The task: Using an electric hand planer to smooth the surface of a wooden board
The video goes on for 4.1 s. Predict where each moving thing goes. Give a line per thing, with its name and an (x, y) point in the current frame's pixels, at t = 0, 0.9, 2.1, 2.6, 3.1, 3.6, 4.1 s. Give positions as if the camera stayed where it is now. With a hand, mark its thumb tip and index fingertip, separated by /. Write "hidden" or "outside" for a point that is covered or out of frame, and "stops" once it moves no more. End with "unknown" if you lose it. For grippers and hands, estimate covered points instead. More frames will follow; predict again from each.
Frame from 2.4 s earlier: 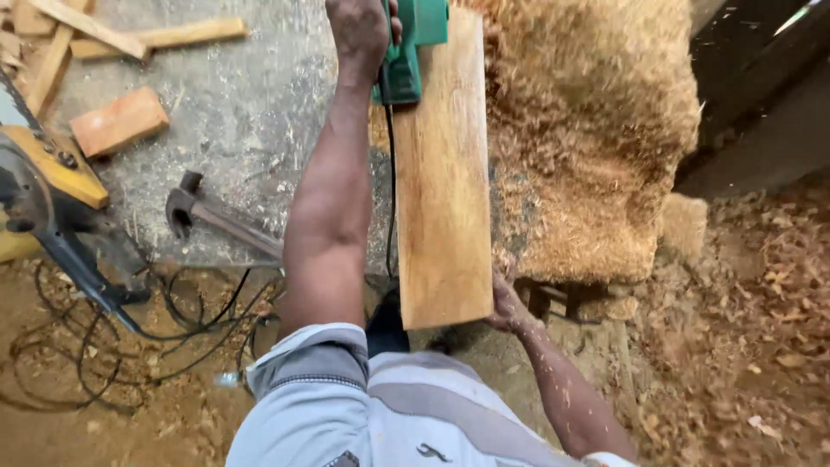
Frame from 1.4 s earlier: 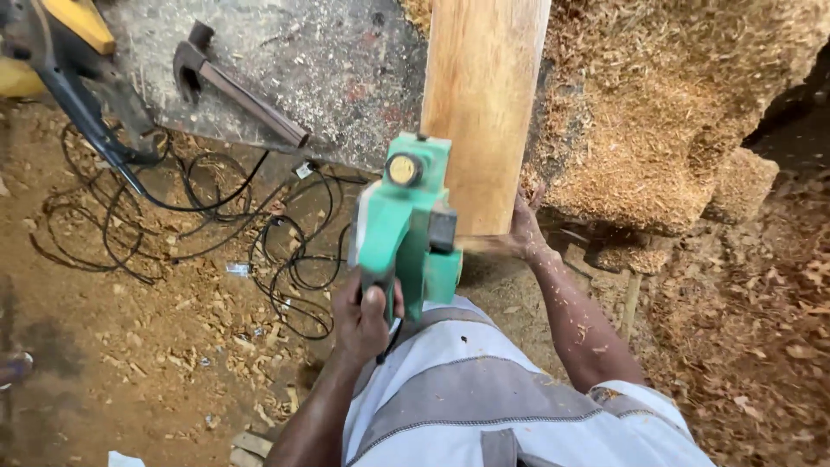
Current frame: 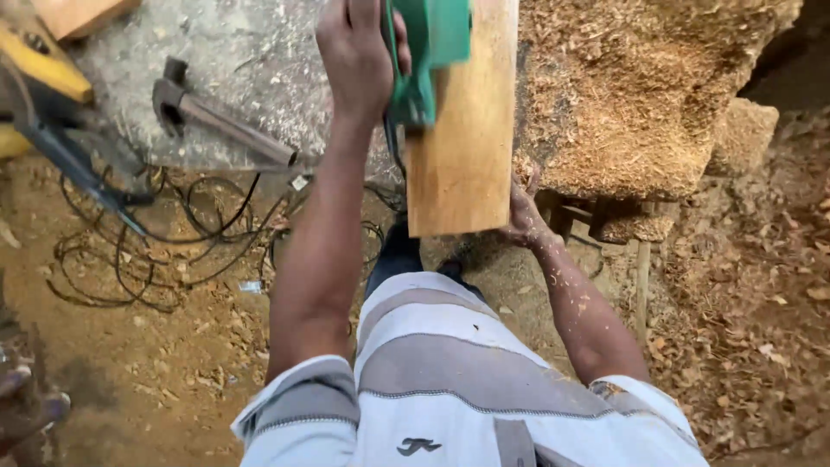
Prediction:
green electric hand planer: (425, 32) (410, 162) (408, 81) (410, 183) outside outside (397, 119)
thick wooden board: (464, 97) (450, 78) (470, 98) (455, 78) (462, 32) (465, 44) (470, 34)
left hand: outside/(403, 31) (368, 216)/(406, 229) (367, 85)/(396, 129) (384, 223)/(413, 245) outside outside (364, 144)/(385, 176)
right hand: (489, 197)/(486, 165) (475, 224)/(494, 156) (485, 209)/(488, 159) (487, 196)/(489, 157) (508, 166)/(509, 136) (507, 155)/(508, 131) (508, 155)/(513, 132)

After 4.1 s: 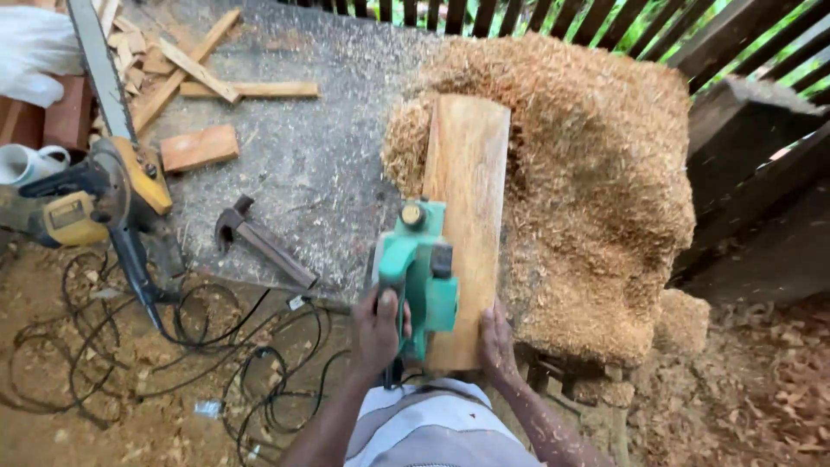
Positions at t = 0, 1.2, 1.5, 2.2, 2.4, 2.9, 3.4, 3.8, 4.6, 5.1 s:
green electric hand planer: (415, 275) (406, 333) (417, 278) (447, 80) (447, 105) (404, 327) (421, 267) (442, 128) (421, 317) (431, 257)
thick wooden board: (467, 223) (462, 222) (465, 222) (461, 227) (463, 222) (462, 220) (469, 216) (462, 230) (462, 251) (466, 233)
left hand: (390, 289)/(398, 314) (372, 353)/(395, 381) (392, 284)/(411, 313) (425, 54)/(436, 76) (416, 72)/(429, 90) (366, 350)/(401, 373) (390, 279)/(419, 303) (427, 104)/(426, 124) (389, 347)/(411, 376) (398, 268)/(419, 296)

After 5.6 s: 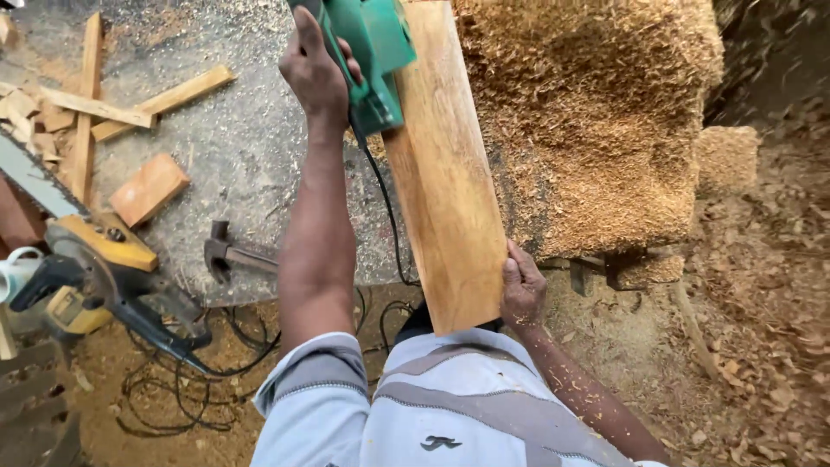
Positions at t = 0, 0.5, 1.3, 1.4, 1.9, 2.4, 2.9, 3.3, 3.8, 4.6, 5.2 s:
green electric hand planer: (361, 42) (390, 194) (388, 112) (379, 95) (387, 91) (432, 342) (395, 216) (367, 71) (397, 190) (437, 351) (410, 180)
thick wooden board: (441, 169) (447, 168) (446, 171) (444, 174) (447, 180) (446, 188) (449, 166) (443, 168) (453, 183) (464, 235) (455, 206)
left hand: (302, 16)/(334, 39) (356, 206)/(393, 232) (342, 117)/(384, 147) (334, 86)/(372, 116) (334, 57)/(373, 82) (404, 402)/(442, 400) (361, 238)/(398, 255) (316, 57)/(352, 83) unknown

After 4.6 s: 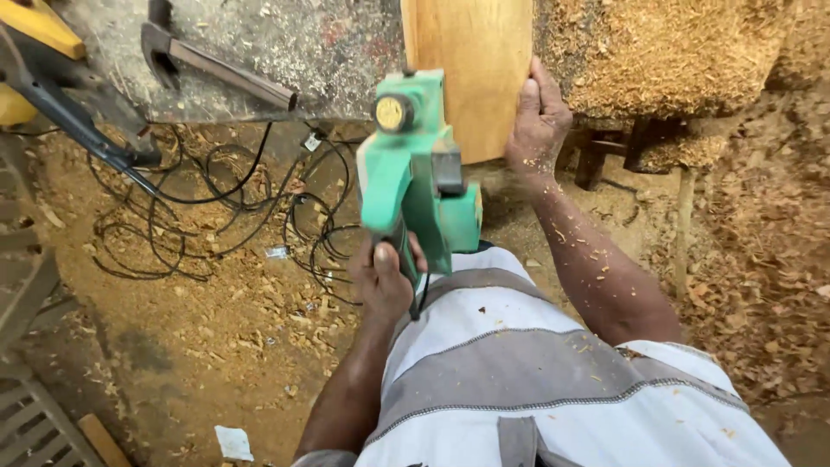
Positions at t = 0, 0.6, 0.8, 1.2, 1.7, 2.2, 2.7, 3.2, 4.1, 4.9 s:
green electric hand planer: (415, 175) outside outside outside (412, 159) outside outside (283, 354) (306, 339) (253, 144)
thick wooden board: (472, 52) (466, 10) outside outside outside outside outside outside outside outside
left hand: (382, 248)/(414, 251) outside unknown
right hand: (532, 83)/(537, 59) (530, 85)/(534, 62) (530, 82)/(534, 62) (528, 87)/(533, 65) (522, 82)/(525, 58) (523, 91)/(527, 70) (528, 144)/(493, 151) (510, 133)/(458, 113) (501, 140)/(465, 101) (576, 84)/(571, 79)

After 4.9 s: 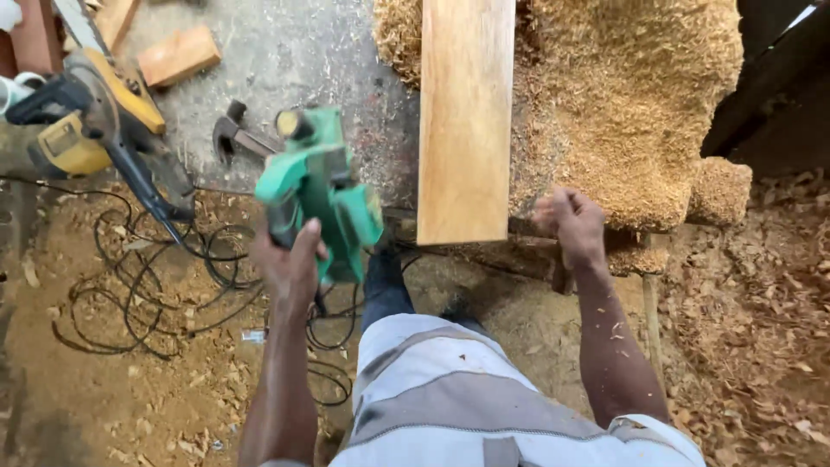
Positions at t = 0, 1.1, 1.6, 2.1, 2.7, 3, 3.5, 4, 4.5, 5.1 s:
green electric hand planer: (318, 192) (331, 28) hidden hidden outside (360, 66) (425, 248) (432, 148) outside (432, 104)
thick wooden board: (466, 104) (462, 14) (483, 38) (481, 36) (462, 32) (464, 83) (475, 117) (479, 77) (479, 84) (480, 98)
left hand: (318, 218)/(309, 230) (319, 44)/(305, 39) unknown
right hand: (555, 193)/(550, 191) outside outside outside outside (505, 53)/(507, 56) (513, 87)/(509, 81) (519, 87)/(518, 71) (514, 80)/(522, 82) (512, 75)/(513, 87)

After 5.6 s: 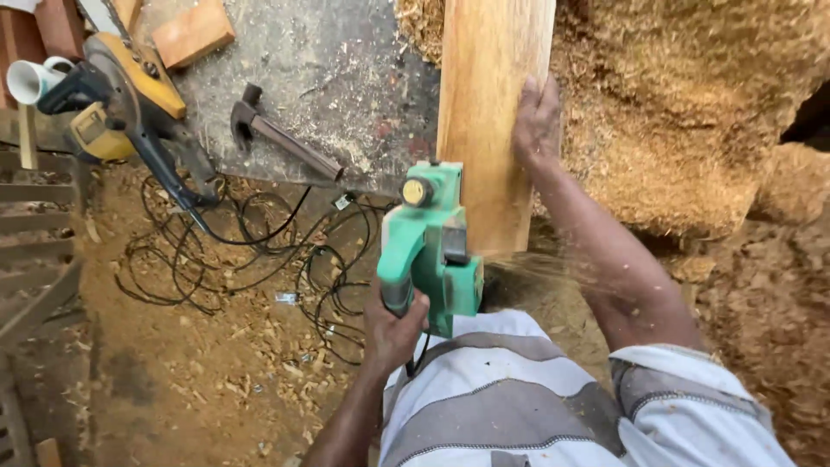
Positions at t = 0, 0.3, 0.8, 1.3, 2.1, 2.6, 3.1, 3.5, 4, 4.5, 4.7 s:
green electric hand planer: (429, 249) (438, 139) outside (436, 48) (438, 175) outside outside (435, 61) (426, 265) (432, 146) (438, 61)
thick wooden board: (493, 110) (497, 69) (495, 72) (499, 96) (497, 92) (503, 61) (495, 71) (496, 118) (489, 128) (495, 77) (497, 65)
left hand: (425, 294)/(414, 291) (431, 178)/(420, 169) outside (434, 73)/(424, 37) (434, 223)/(426, 216) (437, 13)/outside outside (434, 79)/(421, 51) (426, 319)/(412, 308) (428, 186)/(415, 174) (431, 105)/(420, 92)
right hand: (535, 77)/(527, 80) (530, 72)/(533, 59) (533, 65)/(533, 69) (533, 76)/(528, 81) (536, 72)/(532, 70) (530, 65)/(538, 51) (534, 64)/(543, 60) (534, 74)/(527, 83) (535, 74)/(527, 79) (531, 62)/(529, 56) (533, 70)/(529, 69)

